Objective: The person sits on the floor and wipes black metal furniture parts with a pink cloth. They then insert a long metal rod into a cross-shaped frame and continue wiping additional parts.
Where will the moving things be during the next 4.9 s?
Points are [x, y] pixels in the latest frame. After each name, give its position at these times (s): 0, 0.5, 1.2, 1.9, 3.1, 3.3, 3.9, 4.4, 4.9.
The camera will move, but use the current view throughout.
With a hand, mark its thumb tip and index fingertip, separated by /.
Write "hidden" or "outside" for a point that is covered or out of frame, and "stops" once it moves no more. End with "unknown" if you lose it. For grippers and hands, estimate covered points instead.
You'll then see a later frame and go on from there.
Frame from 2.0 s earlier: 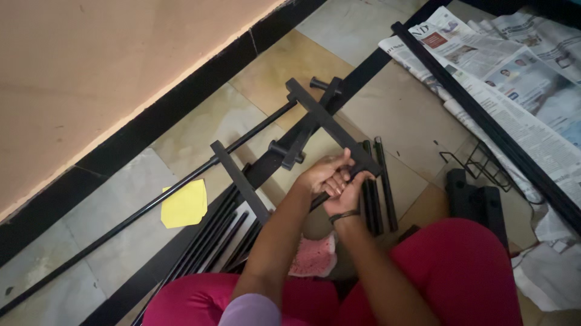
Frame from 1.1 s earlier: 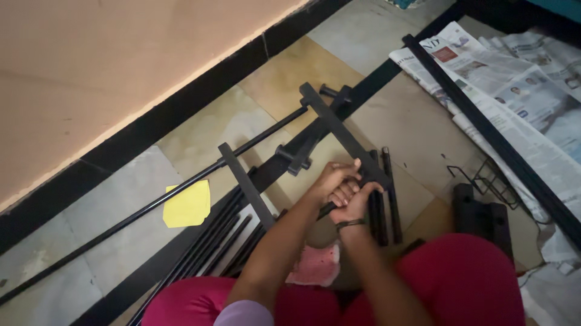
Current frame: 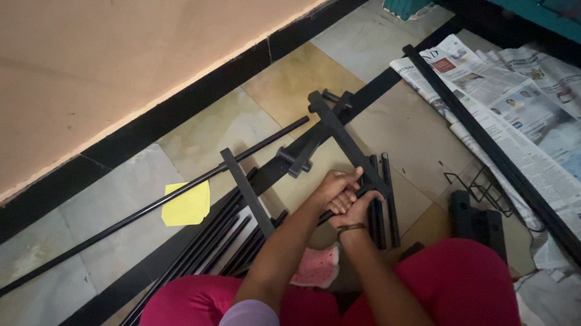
black plastic side bar with holes: [349, 145] [383, 106] [383, 106] [383, 106] [374, 104] [374, 134] [306, 218] [293, 206] [298, 208]
pink crocheted cloth: [315, 267] [315, 267] [315, 267] [315, 267] [315, 267] [315, 267] [315, 267] [315, 267] [327, 268]
left hand: [358, 168]/[353, 188] [348, 185]/[342, 191] [324, 223]/[323, 208] [332, 203]/[318, 199] [328, 196]/[320, 189] [331, 197]/[325, 183] [306, 227]/[297, 205] [311, 228]/[289, 208] [312, 232]/[291, 209]
right hand: [386, 192]/[353, 196] [373, 182]/[347, 194] [352, 180]/[338, 184] [361, 142]/[364, 126] [369, 124]/[359, 117] [375, 167]/[366, 160] [328, 253]/[315, 236] [332, 238]/[330, 226] [328, 260]/[339, 249]

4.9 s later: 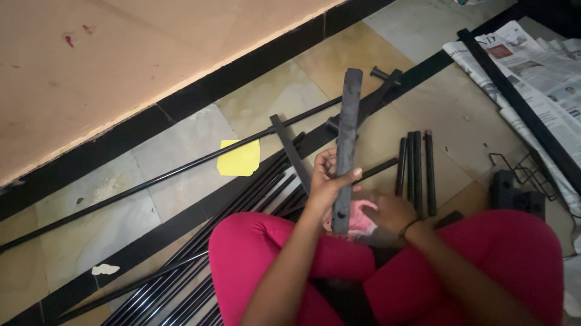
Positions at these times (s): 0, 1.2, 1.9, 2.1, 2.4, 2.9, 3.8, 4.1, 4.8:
black plastic side bar with holes: [346, 151] [345, 157] [360, 157] [351, 139] [378, 171] [394, 199] [349, 160] [323, 136] [303, 149]
pink crocheted cloth: [360, 218] [368, 198] [385, 171] [356, 160] [403, 149] [438, 129] [387, 160] [345, 165] [388, 189]
left hand: [357, 172]/[339, 153] [332, 157]/[340, 155] [344, 161]/[352, 158] [339, 164]/[347, 153] [369, 182]/[375, 166] [384, 205]/[391, 197] [338, 162]/[347, 151] [323, 165]/[336, 159] [289, 143]/[316, 138]
right hand: [361, 210]/[372, 204] [382, 180]/[388, 176] [387, 176]/[379, 153] [350, 208]/[348, 186] [369, 181]/[378, 151] [467, 123]/[462, 113] [401, 158]/[388, 154] [340, 199]/[331, 187] [400, 172]/[381, 171]

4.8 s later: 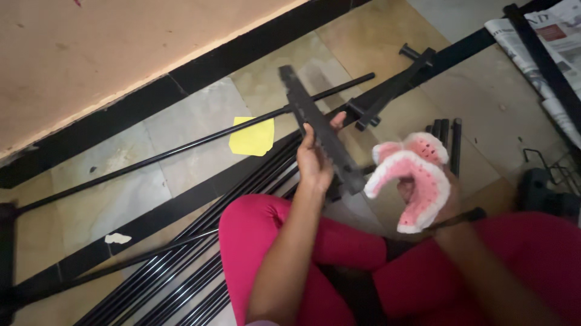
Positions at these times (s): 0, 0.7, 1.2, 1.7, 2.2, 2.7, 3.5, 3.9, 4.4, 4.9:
black plastic side bar with holes: [320, 129] [349, 123] [335, 120] [403, 134] [413, 143] [444, 153] [452, 155] [399, 180] [440, 151] [439, 174]
pink crocheted cloth: [410, 177] [361, 168] [405, 178] [385, 182] [373, 200] [408, 162] [389, 134] [498, 104] [422, 176] [333, 186]
left hand: [305, 123]/[334, 117] [343, 140]/[350, 135] [320, 121]/[350, 116] [387, 173]/[393, 159] [375, 162]/[397, 176] [389, 185]/[419, 161] [399, 171]/[386, 146] [479, 139]/[486, 107] [402, 218]/[411, 194] [349, 201]/[335, 189]
right hand: [426, 159]/[404, 157] [365, 173]/[357, 158] [413, 165]/[403, 154] [393, 173]/[410, 141] [405, 139]/[389, 142] [460, 141]/[432, 140] [511, 133]/[455, 133] [445, 143]/[418, 128] [474, 147]/[443, 139] [509, 143]/[455, 149]

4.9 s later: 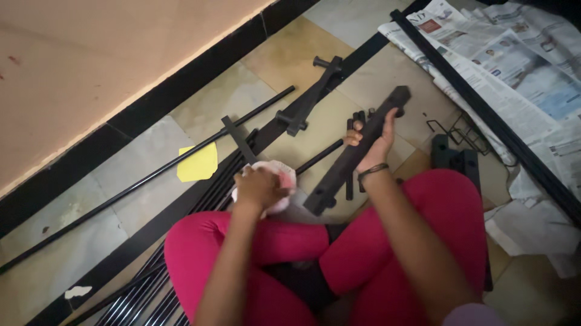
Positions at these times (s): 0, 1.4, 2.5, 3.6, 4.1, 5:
black plastic side bar with holes: [358, 150] [327, 155] [314, 145] [319, 153] [320, 155] [309, 151]
pink crocheted cloth: [272, 184] [263, 193] stops
black plastic side bar with holes: [440, 151] [446, 148] [338, 157] [336, 156] [337, 157] [337, 152]
left hand: [288, 193]/[275, 185] [320, 166]/[323, 161] [307, 159]/[314, 152] [314, 163]/[319, 158] [314, 163]/[321, 161] [300, 159]/[315, 156]
right hand: [401, 111]/[364, 126] [439, 165]/[457, 143] [335, 125]/[337, 134] [335, 127]/[341, 131] [336, 126]/[342, 133] [331, 130]/[345, 127]

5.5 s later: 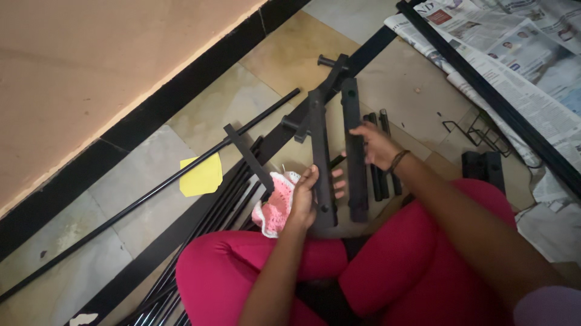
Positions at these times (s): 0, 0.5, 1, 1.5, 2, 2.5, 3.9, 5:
black plastic side bar with holes: [355, 150] [372, 147] [373, 147] [374, 147] [376, 144] [354, 157] [345, 153] [345, 153]
black plastic side bar with holes: [473, 166] [473, 166] [473, 166] [473, 166] [473, 166] [473, 166] [501, 67] [364, 148]
left hand: [314, 167]/[325, 166] [326, 170]/[320, 162] [336, 171]/[320, 155] [339, 172]/[320, 155] [332, 170]/[319, 157] [340, 176]/[333, 168] [345, 176]/[333, 160] [341, 173]/[325, 159]
right hand: [351, 130]/[351, 132] [368, 111]/[357, 127] [379, 106]/[351, 129] [381, 103]/[355, 130] [378, 109]/[359, 124] [366, 116]/[337, 128] [491, 59]/[506, 52] [367, 116]/[355, 128]

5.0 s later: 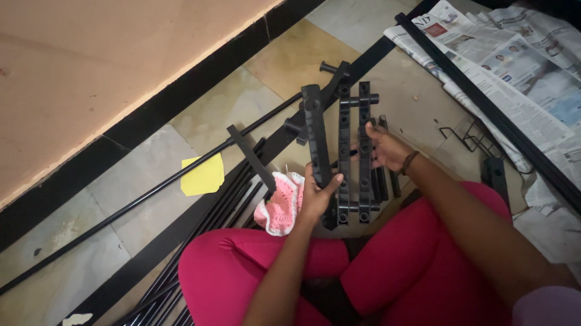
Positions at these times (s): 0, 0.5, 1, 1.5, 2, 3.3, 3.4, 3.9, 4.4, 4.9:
black plastic side bar with holes: [365, 152] [364, 154] [363, 155] [416, 125] [432, 139] [426, 159] stops
black plastic side bar with holes: [495, 179] [495, 179] [495, 179] [495, 179] hidden [528, 191] [528, 161] [493, 122] [393, 118] [365, 127]
right hand: [368, 122]/[356, 134] [365, 123]/[355, 133] [359, 131]/[350, 140] [407, 96]/[403, 105] [431, 153]/[429, 130] [494, 184]/[512, 177] [492, 168]/[509, 156] [453, 134]/[471, 108] [372, 98]/[383, 108] [361, 110]/[358, 120]

